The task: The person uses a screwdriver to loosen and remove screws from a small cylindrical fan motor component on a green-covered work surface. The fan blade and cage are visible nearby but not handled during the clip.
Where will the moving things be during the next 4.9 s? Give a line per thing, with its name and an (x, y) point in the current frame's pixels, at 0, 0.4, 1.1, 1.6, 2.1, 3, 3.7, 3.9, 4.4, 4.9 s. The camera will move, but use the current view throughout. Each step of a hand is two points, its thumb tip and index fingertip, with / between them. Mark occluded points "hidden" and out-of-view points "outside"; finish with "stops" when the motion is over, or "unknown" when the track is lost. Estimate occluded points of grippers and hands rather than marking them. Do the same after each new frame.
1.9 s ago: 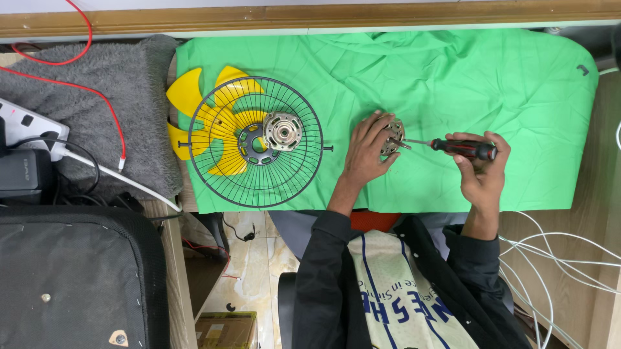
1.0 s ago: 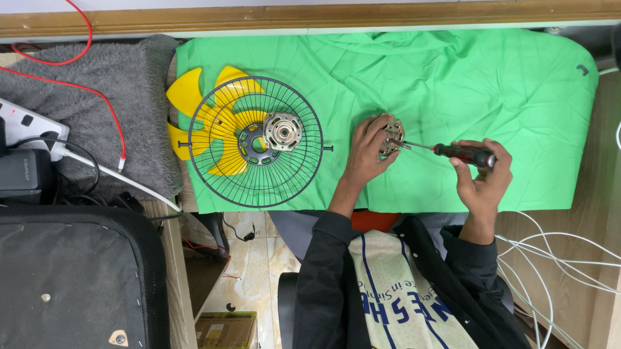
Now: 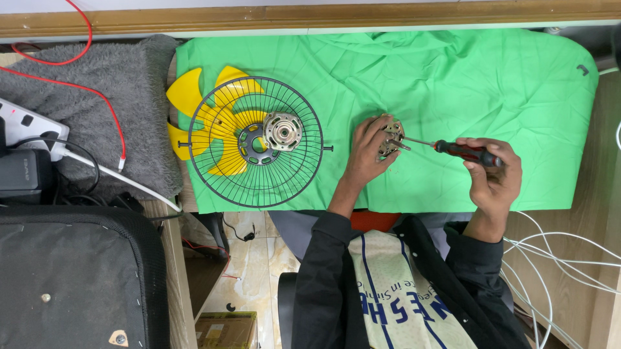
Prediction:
left hand: (398, 154)/(391, 135) (398, 153)/(391, 138) (398, 153)/(391, 135) (397, 153)/(390, 134) (397, 153)/(390, 138) (397, 154)/(389, 142) (404, 155)/(402, 153) (400, 148)/(401, 144) (402, 149)/(400, 149) (403, 150)/(401, 152)
right hand: (464, 160)/(490, 145) (467, 162)/(492, 147) (462, 165)/(510, 142) (453, 166)/(499, 141) (456, 164)/(496, 139) (462, 172)/(491, 145) (453, 158)/(484, 148) (451, 159)/(486, 148) (454, 155)/(488, 147) (464, 155)/(498, 147)

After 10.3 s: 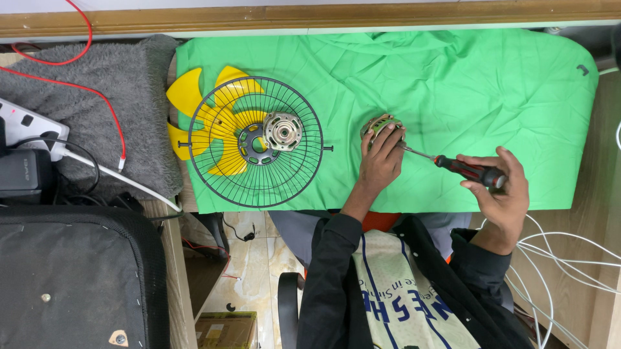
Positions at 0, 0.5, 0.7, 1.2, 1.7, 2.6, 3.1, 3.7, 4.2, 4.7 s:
black and red screwdriver: (454, 166) (454, 162) (459, 156) (455, 157) (456, 156) (457, 158) (457, 159) (454, 163) (460, 161) (460, 149)
right hand: (461, 183)/(498, 147) (464, 173)/(494, 144) (467, 161)/(505, 137) (459, 170)/(499, 145) (465, 170)/(497, 151) (459, 173)/(501, 147) (467, 179)/(500, 152) (463, 174)/(491, 153) (470, 170)/(505, 152) (469, 159)/(504, 147)

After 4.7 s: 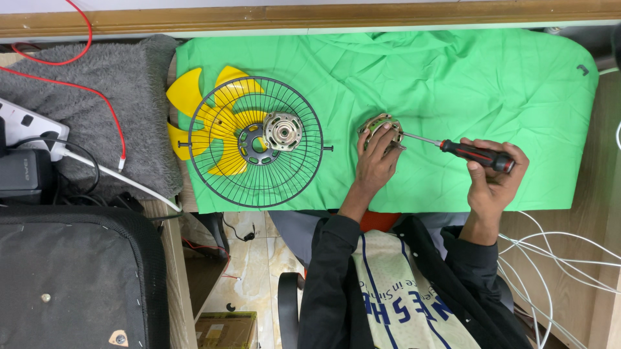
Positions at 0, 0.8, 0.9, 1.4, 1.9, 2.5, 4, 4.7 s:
black and red screwdriver: (459, 149) (473, 151) (488, 145) (466, 146) (467, 155) (472, 161) (471, 163) (462, 159)
cylindrical metal fan motor with shaft: (381, 134) (381, 134) (383, 134) (382, 131) (384, 130) (395, 140) (393, 149) (393, 151)
left hand: (400, 150)/(400, 150) (404, 159)/(397, 146) (403, 156)/(380, 140) (391, 151)/(371, 119) (398, 145)/(355, 112) (401, 156)/(381, 126) (407, 159)/(385, 134) (409, 159)/(406, 150)
right hand: (469, 159)/(503, 147) (488, 154)/(527, 148) (505, 153)/(542, 152) (479, 150)/(513, 149) (488, 153)/(517, 151) (498, 160)/(524, 157) (495, 164)/(521, 158) (474, 157)/(517, 144)

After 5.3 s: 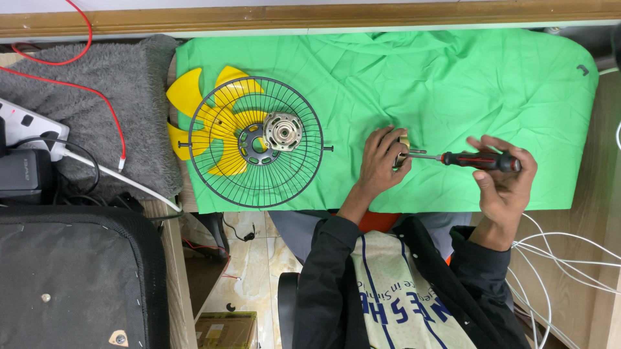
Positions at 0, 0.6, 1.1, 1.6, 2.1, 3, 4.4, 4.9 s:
left hand: (409, 157)/(403, 153) (407, 156)/(402, 153) (409, 156)/(402, 151) (408, 156)/(402, 149) (407, 156)/(402, 149) (403, 155)/(396, 148) (403, 154)/(395, 148) (393, 158)/(386, 155)
right hand: (476, 173)/(513, 149) (478, 177)/(512, 163) (487, 177)/(522, 168) (481, 170)/(518, 160) (486, 168)/(523, 147) (483, 165)/(505, 142) (481, 167)/(510, 143) (467, 167)/(498, 144)

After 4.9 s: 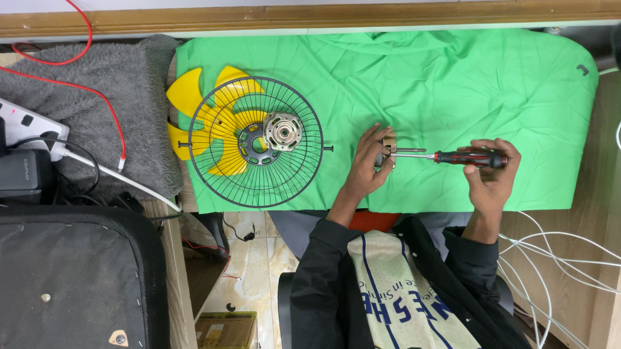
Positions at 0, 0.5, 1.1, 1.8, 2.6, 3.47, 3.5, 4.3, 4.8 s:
black and red screwdriver: (450, 157) (449, 160) (447, 168) (448, 168) (445, 174) (445, 169) (445, 170) (446, 161) (444, 128)
cylindrical metal fan motor with shaft: (384, 149) (383, 149) (382, 149) (383, 149) (383, 149) (383, 150) (383, 150) (382, 148) (379, 118)
left hand: (393, 157)/(386, 155) (391, 163)/(388, 158) (384, 164)/(388, 159) (391, 165)/(391, 160) (389, 169)/(389, 163) (388, 170)/(388, 166) (388, 170)/(388, 166) (395, 170)/(400, 146) (391, 141)/(396, 113)
right hand: (467, 166)/(498, 143) (464, 167)/(495, 148) (464, 186)/(495, 160) (468, 171)/(493, 156) (459, 184)/(489, 166) (466, 182)/(498, 159) (466, 183)/(500, 159) (464, 161)/(487, 148) (461, 126)/(487, 114)

